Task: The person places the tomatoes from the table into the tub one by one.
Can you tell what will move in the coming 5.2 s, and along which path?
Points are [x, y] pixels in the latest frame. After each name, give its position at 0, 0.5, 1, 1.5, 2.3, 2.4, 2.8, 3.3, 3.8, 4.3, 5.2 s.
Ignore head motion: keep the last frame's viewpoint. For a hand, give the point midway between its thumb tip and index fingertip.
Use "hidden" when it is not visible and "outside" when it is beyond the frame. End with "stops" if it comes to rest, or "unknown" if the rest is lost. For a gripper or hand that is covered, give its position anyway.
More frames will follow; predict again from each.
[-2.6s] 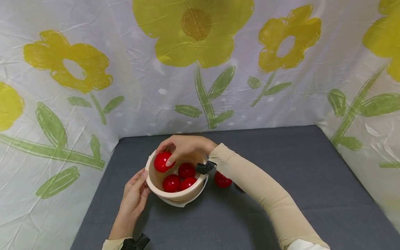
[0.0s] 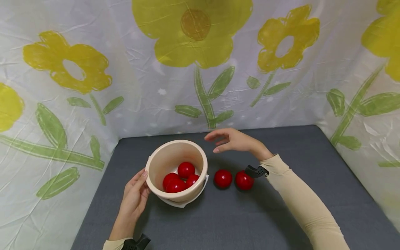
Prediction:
red tomato: [223, 178] [223, 178] [223, 178] [223, 178] [220, 150] [219, 147] [205, 142] [184, 143] [171, 151] [167, 159] [172, 167]
right hand: [206, 145] [216, 163] [216, 171] [217, 175] [216, 146] [215, 143] [201, 137] [180, 138] [165, 146] [161, 156] [160, 160]

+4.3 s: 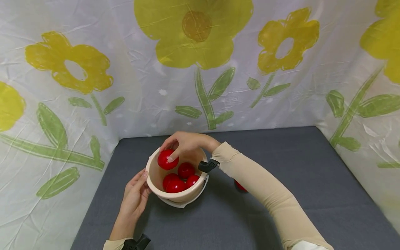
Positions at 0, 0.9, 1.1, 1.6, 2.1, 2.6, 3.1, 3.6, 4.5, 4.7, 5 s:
red tomato: [168, 159] [172, 167] stops
red tomato: [241, 185] [241, 185] [241, 185] [241, 185] [241, 185] [241, 185] [243, 181] [244, 181] [225, 153] [217, 147] [201, 144]
right hand: [161, 156] [161, 160] [161, 157] [178, 147] [206, 151] [226, 166] [235, 174] [236, 176] [216, 149] [209, 143] [193, 140]

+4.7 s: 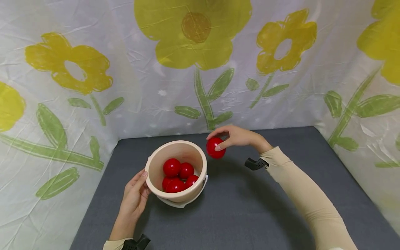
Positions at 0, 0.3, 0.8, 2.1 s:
red tomato: [216, 147] [201, 144] [178, 147] [188, 170]
right hand: [208, 143] [193, 140] [169, 143] [161, 156]

